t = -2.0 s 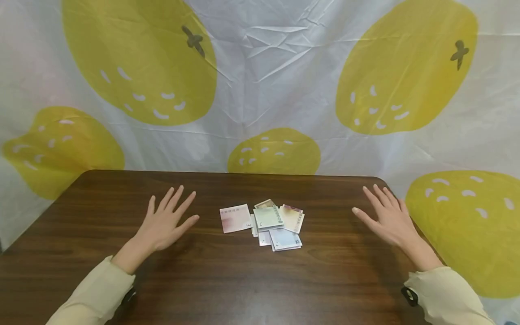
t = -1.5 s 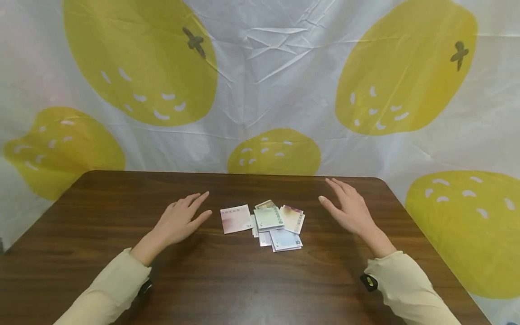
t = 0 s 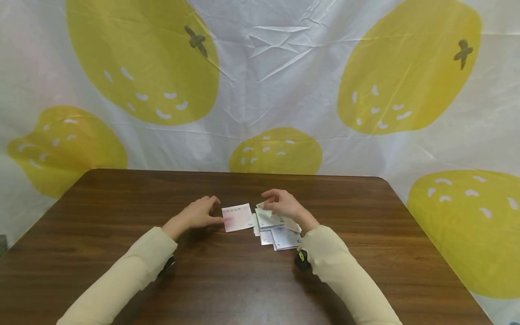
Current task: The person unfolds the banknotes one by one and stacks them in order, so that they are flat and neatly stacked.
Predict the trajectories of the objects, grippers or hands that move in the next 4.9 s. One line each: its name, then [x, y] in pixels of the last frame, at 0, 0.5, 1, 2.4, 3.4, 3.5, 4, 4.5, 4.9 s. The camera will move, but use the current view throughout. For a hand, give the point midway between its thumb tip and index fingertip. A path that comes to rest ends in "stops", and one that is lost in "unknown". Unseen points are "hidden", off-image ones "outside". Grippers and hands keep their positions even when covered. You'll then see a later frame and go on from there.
pink 100 banknote: [237, 218] [237, 218] [237, 219] [241, 211] [261, 223] [262, 224] [265, 229] [266, 236] [270, 240]
left hand: [227, 210] [231, 212] [232, 214] [232, 199] [254, 206] [255, 207] [257, 213] [257, 215] [253, 220]
right hand: [265, 199] [253, 204] [253, 205] [258, 200] [274, 211] [275, 212] [280, 217] [290, 219] [300, 223]

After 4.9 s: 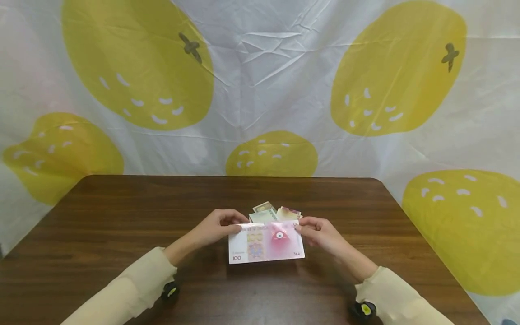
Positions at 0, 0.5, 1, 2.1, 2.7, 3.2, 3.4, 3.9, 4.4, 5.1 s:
pink 100 banknote: [266, 242] [272, 257] [274, 270] [274, 275] stops
left hand: [249, 222] [250, 239] [254, 250] [252, 252] [252, 240] [249, 225] [249, 221] [252, 211] [257, 213] [255, 215]
right hand: [296, 224] [300, 234] [302, 246] [302, 256] [301, 243] [300, 228] [298, 222] [291, 216] [281, 219] [279, 221]

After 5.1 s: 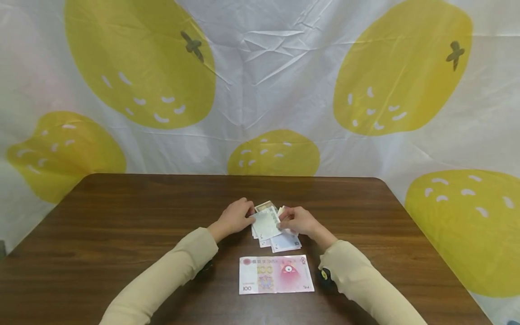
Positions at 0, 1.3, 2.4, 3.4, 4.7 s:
green 50 banknote: [267, 223] [274, 225] [275, 245] [274, 243] [276, 256]
left hand: [257, 215] [263, 220] [267, 225] [265, 221] [258, 236]
right hand: [281, 220] [291, 220] [289, 231] [294, 225] [302, 235]

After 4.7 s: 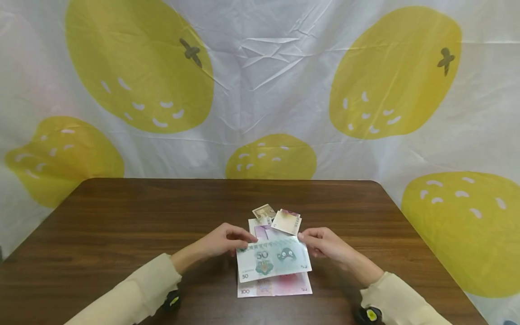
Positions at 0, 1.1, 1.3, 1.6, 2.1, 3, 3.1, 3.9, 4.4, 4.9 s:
green 50 banknote: [274, 258] [273, 273] [274, 275] stops
left hand: [256, 239] [252, 253] [252, 254] [251, 255] [251, 256] [255, 244] [257, 240] [263, 221] [269, 220] [272, 221]
right hand: [299, 237] [298, 250] [298, 253] [297, 253] [299, 255] [301, 242] [301, 240] [303, 219] [298, 219] [298, 222]

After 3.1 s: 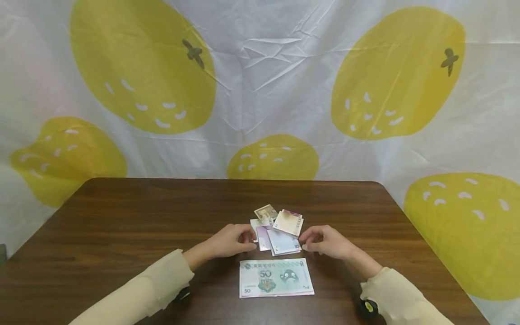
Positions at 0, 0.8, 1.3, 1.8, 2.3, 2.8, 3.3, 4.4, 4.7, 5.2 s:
beige 20 banknote: [288, 223] [288, 223] [288, 223] [288, 225] [288, 225] [289, 225] [286, 222] [279, 203] [279, 205] [279, 215]
left hand: [259, 240] [265, 221] [270, 221] [274, 222] [275, 224] [275, 224] [273, 224] [273, 215] [274, 214] [275, 209]
right hand: [303, 240] [305, 220] [300, 220] [300, 222] [300, 223] [302, 220] [300, 215] [296, 209] [296, 210] [297, 215]

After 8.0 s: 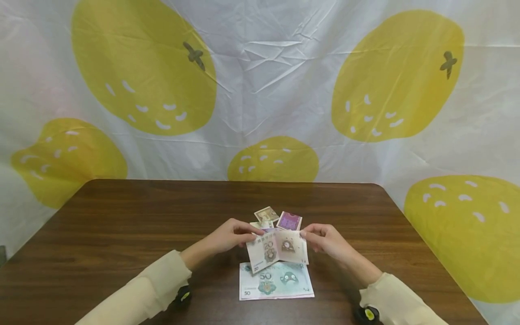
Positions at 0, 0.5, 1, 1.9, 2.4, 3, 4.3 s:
beige 20 banknote: [278, 248] [276, 254] [276, 263] [277, 277] stops
left hand: [262, 232] [258, 235] [258, 242] [257, 255] [256, 255] [256, 257] [266, 235]
right hand: [301, 231] [301, 235] [302, 240] [301, 253] [301, 257] [301, 259] [298, 236]

